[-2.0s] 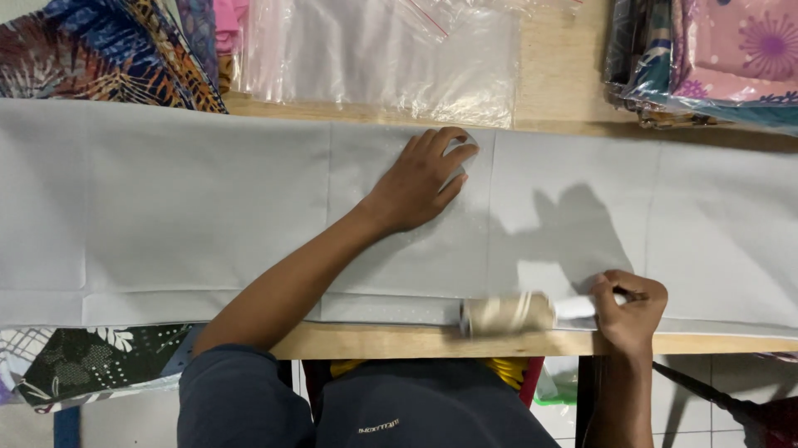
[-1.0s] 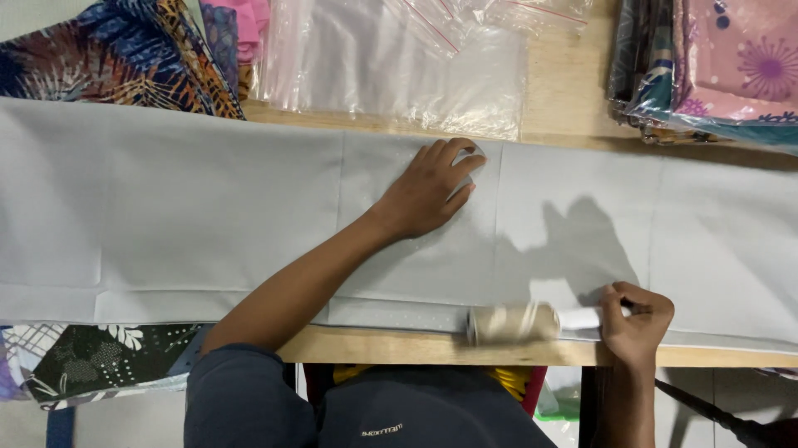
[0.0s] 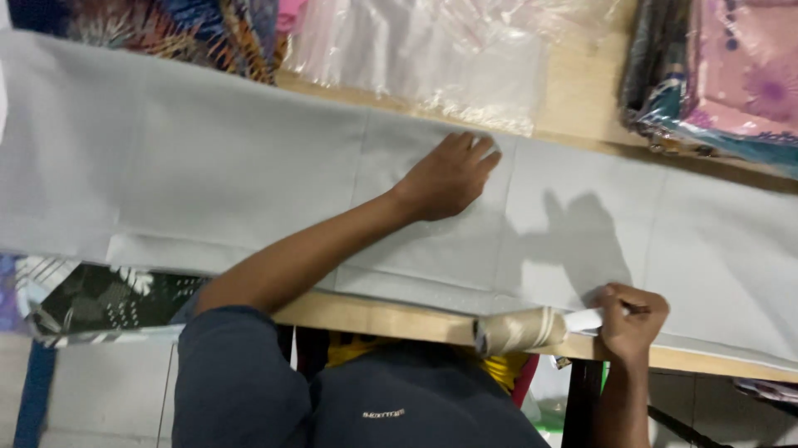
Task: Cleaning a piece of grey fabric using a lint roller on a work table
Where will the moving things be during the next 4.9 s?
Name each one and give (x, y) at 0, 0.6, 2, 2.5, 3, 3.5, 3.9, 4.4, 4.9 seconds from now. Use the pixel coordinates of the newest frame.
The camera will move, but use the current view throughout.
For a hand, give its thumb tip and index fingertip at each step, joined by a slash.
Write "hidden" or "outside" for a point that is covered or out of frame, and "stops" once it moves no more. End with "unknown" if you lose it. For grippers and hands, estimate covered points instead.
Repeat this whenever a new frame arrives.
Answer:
lint roller with white handle: (540, 327) (527, 233) (7, 112) outside outside outside outside (110, 227) (92, 237)
left hand: (479, 170)/(489, 159) (498, 324)/(516, 285) (31, 142)/outside outside outside outside (20, 293)/(22, 304) (116, 283)/(110, 295) (90, 285)/(89, 292)
right hand: (608, 290)/(595, 311) (516, 298)/(514, 288) (491, 147)/(485, 157) (489, 151)/(483, 159) (486, 148)/(481, 157) (486, 149)/(480, 158) (489, 146)/(487, 158) stops

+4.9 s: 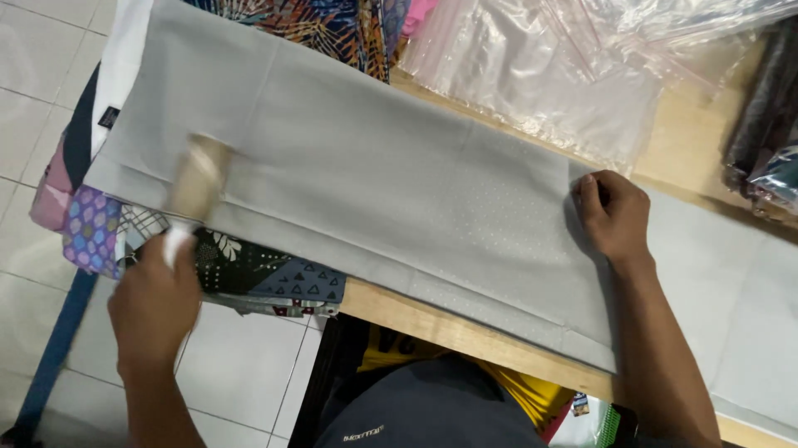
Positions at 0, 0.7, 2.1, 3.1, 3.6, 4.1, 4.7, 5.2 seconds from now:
lint roller with white handle: (193, 199) (501, 191) (455, 239) (465, 244) (454, 258) (452, 258) (448, 267) (459, 231)
left hand: (185, 245)/(177, 250) (491, 250)/(507, 240) (503, 155)/(483, 153) (501, 147)/(486, 152) (501, 144)/(484, 148) stops
right hand: (588, 180)/(580, 194) (507, 299)/(486, 268) (496, 253)/(513, 245) (503, 263)/(528, 260) (494, 271)/(518, 268) (492, 270)/(515, 261) (486, 277)/(521, 270) (493, 252)/(520, 252)

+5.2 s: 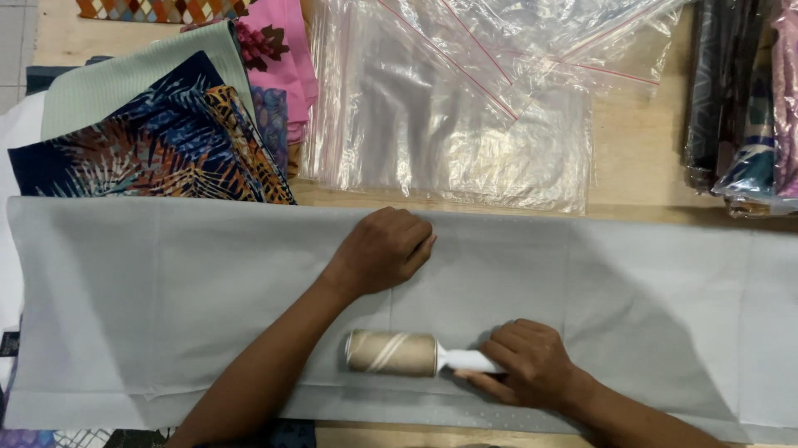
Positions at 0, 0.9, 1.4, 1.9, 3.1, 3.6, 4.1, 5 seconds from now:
lint roller with white handle: (413, 355) (410, 377) (410, 421) (409, 404) (410, 397) (409, 404) (410, 381) (449, 373)
left hand: (431, 237)/(412, 249) (431, 238)/(411, 250) (430, 237)/(409, 250) (430, 237)/(411, 249) (430, 236)/(410, 248) (431, 236)/(411, 248) (430, 236)/(411, 245) (436, 256)/(429, 248)
right hand: (455, 372)/(485, 358) (452, 388)/(483, 374) (454, 422)/(483, 396) (455, 408)/(483, 386) (453, 403)/(483, 380) (456, 405)/(481, 381) (457, 392)/(481, 370) (493, 399)/(511, 362)

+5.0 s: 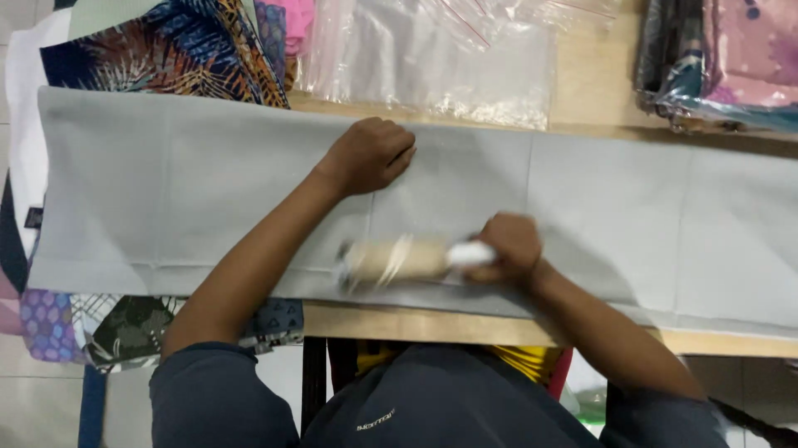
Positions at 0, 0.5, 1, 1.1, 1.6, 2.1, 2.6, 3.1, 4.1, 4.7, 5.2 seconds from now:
lint roller with white handle: (420, 258) (513, 111) (477, 112) (474, 139) (472, 144) (483, 116) (476, 155) (481, 107) (479, 113) (471, 135) (475, 130)
left hand: (411, 154)/(406, 149) (484, 233)/(477, 230) (488, 243)/(476, 240) (489, 240)/(476, 237) (486, 232)/(475, 232) stops
right hand: (456, 274)/(476, 252) (551, 134)/(568, 149) (528, 103)/(548, 141) (526, 112)/(547, 151) (530, 108)/(545, 147) (547, 97)/(554, 145) (531, 108)/(545, 151) (549, 95)/(551, 142) (548, 98)/(544, 139) (541, 101)/(539, 145) (542, 107)/(538, 144)

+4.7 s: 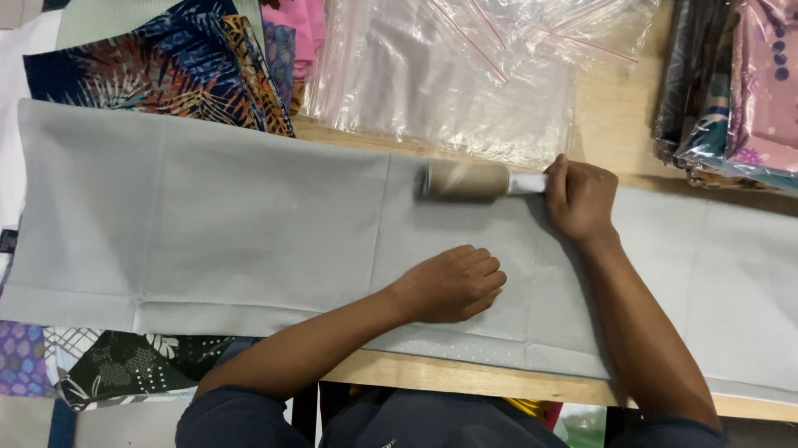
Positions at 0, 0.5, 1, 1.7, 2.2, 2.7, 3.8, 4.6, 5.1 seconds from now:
lint roller with white handle: (486, 180) (490, 176) (484, 189) (487, 177) (487, 200) (486, 187) (490, 186) (493, 174) (487, 197)

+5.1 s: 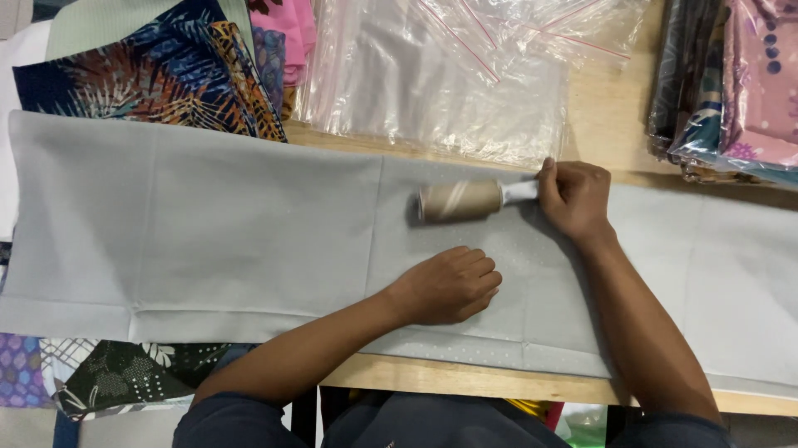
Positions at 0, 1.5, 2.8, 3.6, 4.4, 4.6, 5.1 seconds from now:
lint roller with white handle: (480, 198) (484, 170) (438, 170) (423, 191) (406, 204) (421, 156) (413, 191)
right hand: (548, 156)/(554, 199) (563, 149)/(557, 193) (488, 193)/(498, 174) (486, 209)/(489, 190) (468, 221)/(476, 196) (482, 197)/(490, 175) (477, 213)/(489, 197)

